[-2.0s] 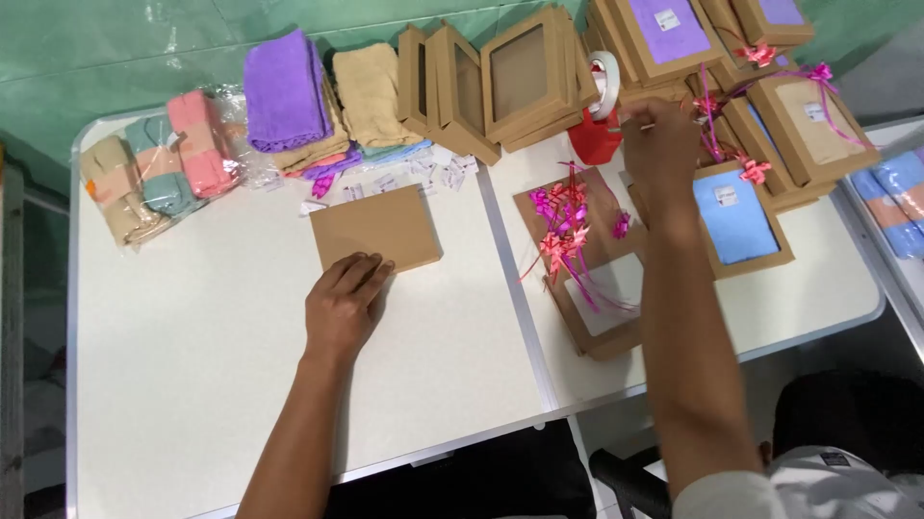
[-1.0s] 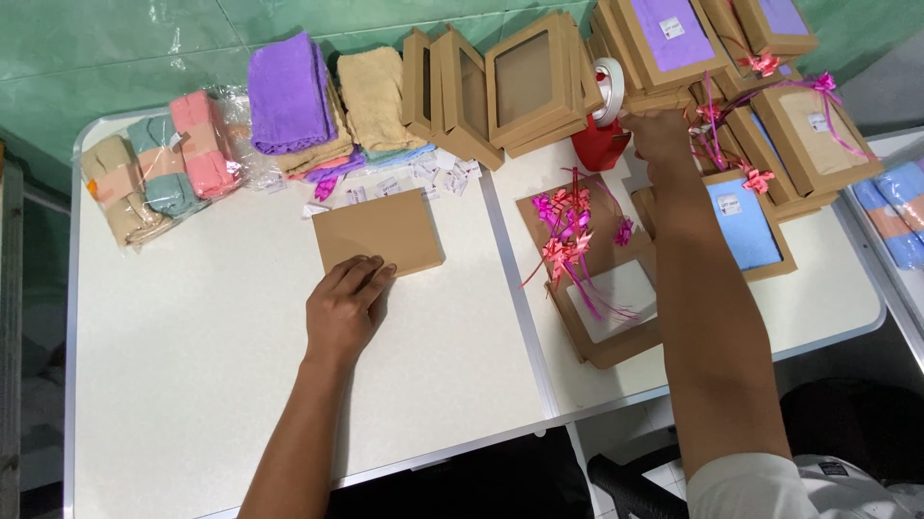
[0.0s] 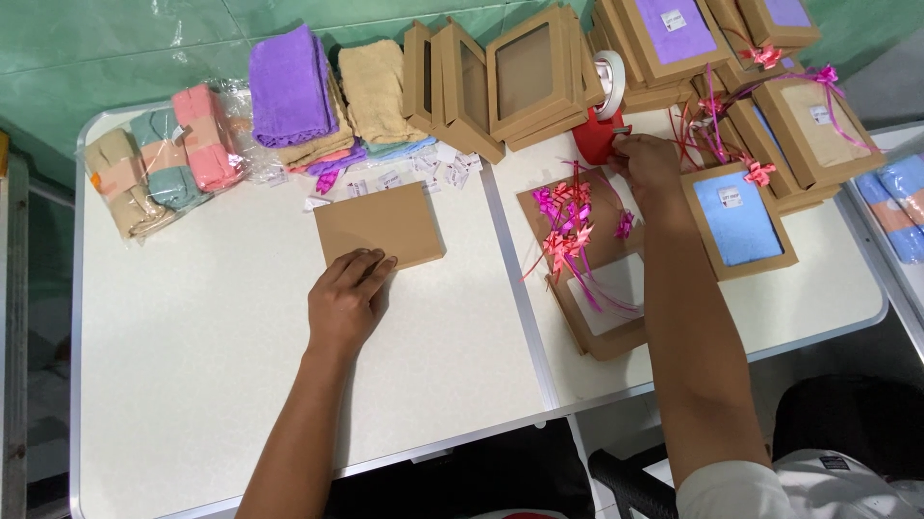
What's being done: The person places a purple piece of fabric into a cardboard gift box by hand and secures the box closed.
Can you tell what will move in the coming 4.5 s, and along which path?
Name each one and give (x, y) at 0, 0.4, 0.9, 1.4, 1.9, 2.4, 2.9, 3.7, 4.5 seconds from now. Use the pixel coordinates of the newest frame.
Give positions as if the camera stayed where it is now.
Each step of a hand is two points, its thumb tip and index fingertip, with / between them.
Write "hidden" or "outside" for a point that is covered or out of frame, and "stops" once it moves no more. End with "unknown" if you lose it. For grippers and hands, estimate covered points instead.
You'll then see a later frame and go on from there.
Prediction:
strip of clear tape: hidden hidden (570, 164) (436, 262) (427, 265) (428, 261) (436, 259) (441, 257) (445, 252)
left hand: (376, 271)/(393, 264) (375, 272)/(392, 264) (372, 273)/(392, 264) (373, 273)/(392, 265) (404, 262)/(400, 253) (427, 255)/(422, 266) (437, 259)/(432, 265) (439, 257)/(440, 255) (441, 249)/(440, 252)
right hand: (615, 136)/(612, 142) (615, 135)/(613, 139) (583, 176)/(578, 167) (436, 270)/(444, 241) (434, 269)/(437, 246) (436, 269)/(436, 247) (442, 267)/(449, 257) (440, 266)/(450, 250) (445, 263)/(452, 250)

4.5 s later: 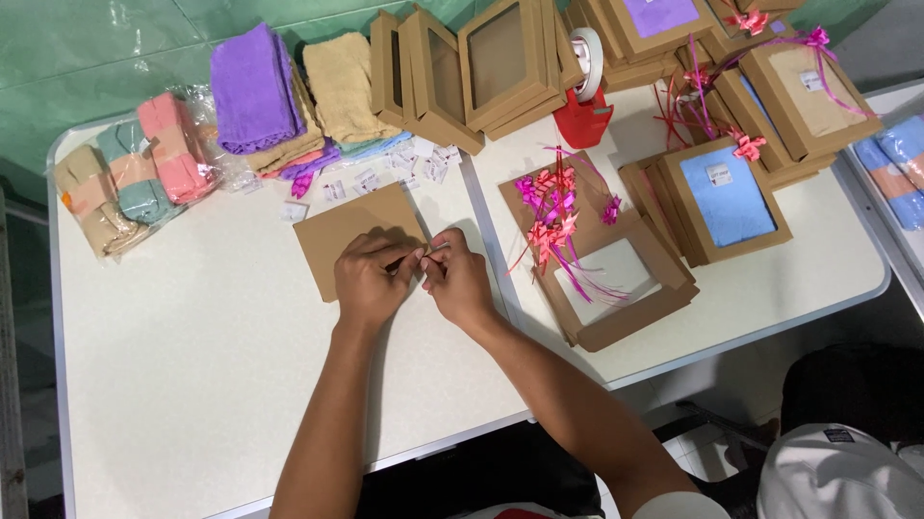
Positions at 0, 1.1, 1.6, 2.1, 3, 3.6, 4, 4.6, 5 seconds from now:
left hand: (420, 248)/(420, 251) (421, 243)/(407, 242) (415, 245)/(401, 222) (402, 240)/(403, 219) (358, 243)/(366, 229) (346, 286)/(344, 272) stops
right hand: (428, 261)/(434, 248) (429, 259)/(435, 247) (425, 262)/(434, 249) (427, 270)/(432, 247) (431, 252)/(425, 253) (431, 252)/(421, 251) (429, 252)/(421, 250) (430, 256)/(426, 242) (641, 105)/(615, 100)

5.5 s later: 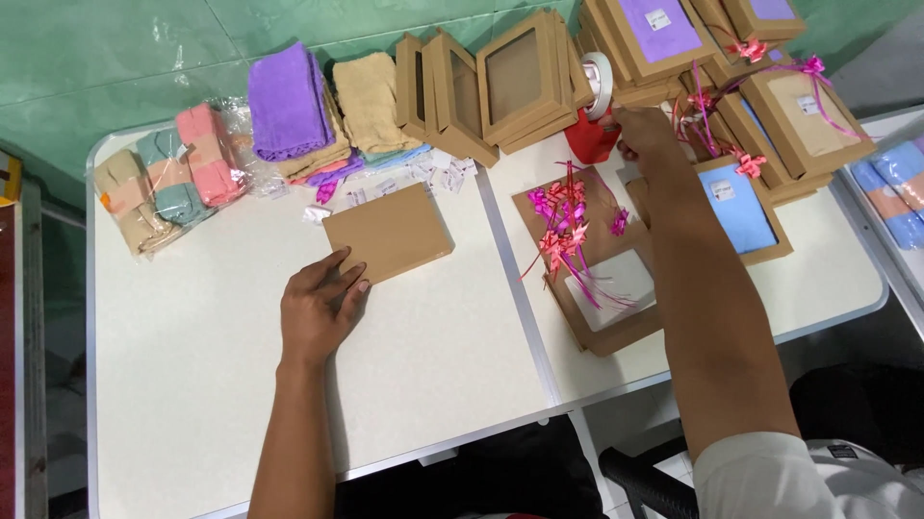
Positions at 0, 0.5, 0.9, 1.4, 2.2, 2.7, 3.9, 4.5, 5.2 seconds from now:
strip of clear tape: hidden hidden hidden (599, 156) (357, 288) (352, 297) (360, 289) (359, 293) (365, 283)
left hand: (362, 281)/(360, 267) (361, 280)/(360, 265) (361, 282)/(360, 267) (361, 282)/(359, 267) (322, 279)/(350, 268) (350, 280)/(349, 281) (357, 284)/(355, 292) (353, 281)/(350, 290) (358, 272)/(354, 277)
right hand: (617, 106)/(609, 123) (617, 131)/(618, 138) (613, 139)/(607, 148) (603, 150)/(601, 160) (371, 290)/(367, 282) (360, 305)/(357, 298) (367, 298)/(366, 292) (362, 307)/(364, 298) (373, 294)/(370, 301)

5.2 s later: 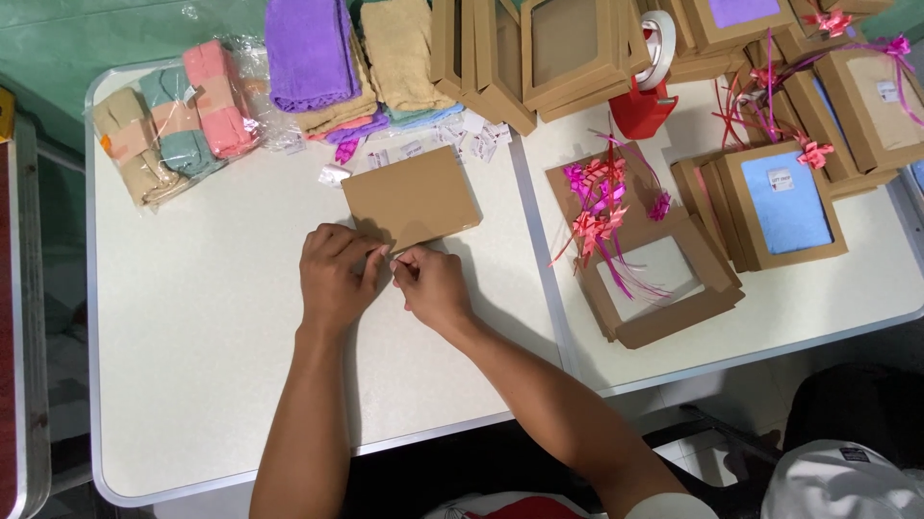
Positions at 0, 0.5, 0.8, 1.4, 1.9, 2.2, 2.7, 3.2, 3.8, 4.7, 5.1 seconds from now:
left hand: (386, 245)/(380, 249) (384, 240)/(379, 246) (384, 239)/(379, 246) (385, 238)/(381, 244) (384, 237)/(363, 213) (382, 236)/(368, 218) (374, 253)/(372, 224) (376, 256)/(375, 226) (374, 256)/(375, 225) (381, 248)/(375, 225) (393, 253)/(388, 233)
right hand: (400, 269)/(396, 276) (398, 267)/(394, 274) (398, 266)/(393, 273) (400, 264)/(396, 270) (398, 266)/(394, 275) (400, 259)/(401, 271) (403, 246)/(401, 242) (390, 252)/(387, 252) (393, 254)/(390, 253) (438, 228)/(440, 201) (460, 224)/(476, 190)

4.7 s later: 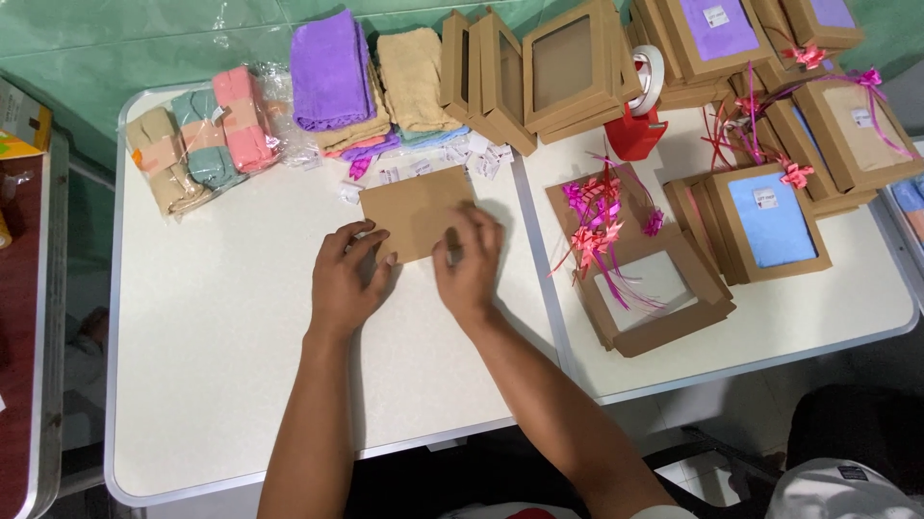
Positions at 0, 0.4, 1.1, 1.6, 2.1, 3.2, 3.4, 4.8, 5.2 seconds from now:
brown cardboard gift box with window: (420, 215) (423, 215) (395, 206) (392, 205) (356, 232) (361, 249) (360, 249) (368, 236) (376, 227)
left hand: (390, 255)/(385, 233) (401, 260)/(397, 241) (339, 235)/(342, 233) (318, 235)/(341, 231) (293, 234)/(293, 228) (293, 236)/(309, 212) (292, 233)/(307, 213) (319, 233)/(300, 207) (305, 235)/(307, 209)
right hand: (444, 237)/(447, 211) (465, 234)/(480, 202) (447, 240)/(469, 188) (433, 233)/(436, 208) (441, 226)/(448, 215) (424, 239)/(429, 236) (423, 240)/(436, 236) (427, 233)/(442, 221) (436, 223)/(449, 216)

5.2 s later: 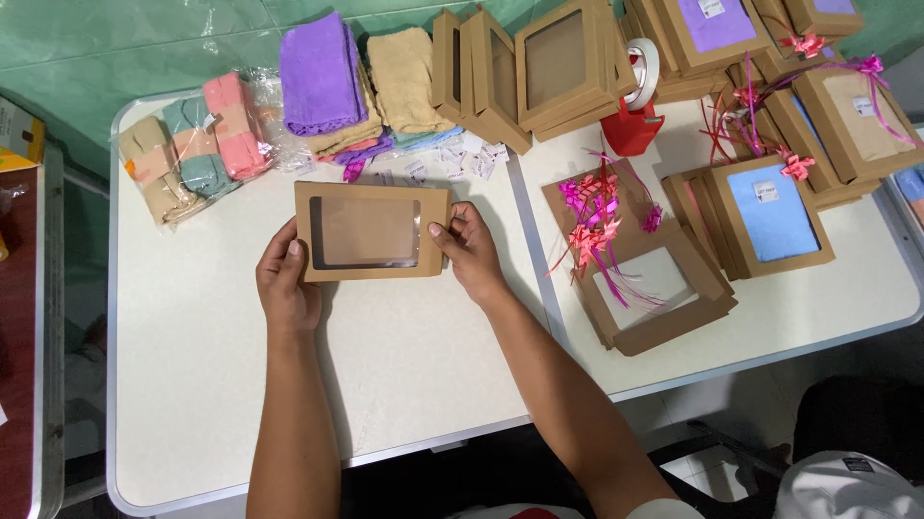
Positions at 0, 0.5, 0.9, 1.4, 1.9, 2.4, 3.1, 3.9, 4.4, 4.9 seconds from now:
brown cardboard gift box with window: (370, 231) (375, 222) (350, 242) (318, 236) (291, 231) (281, 220) (284, 217) (284, 217) (286, 224) (295, 231)
folded purple fabric: (322, 75) (322, 75) (322, 75) (322, 75) (322, 75) (322, 75) (313, 74) (328, 54) (416, 195) (443, 222)
left hand: (298, 241)/(300, 214) (307, 240)/(306, 220) (315, 280)/(355, 248) (312, 262)/(367, 217) (263, 255)/(323, 201) (250, 246)/(307, 195) (266, 246)/(311, 196) (266, 246)/(312, 195) (259, 245)/(309, 202) (251, 248)/(325, 206)
right hand: (430, 225)/(443, 217) (429, 231)/(451, 213) (404, 270)/(400, 280) (379, 282)/(368, 275) (414, 228)/(415, 214) (358, 121)/(372, 107) (323, 96)/(350, 106) (365, 36)/(370, 44) (434, 195)/(435, 167) (453, 253)/(467, 222)

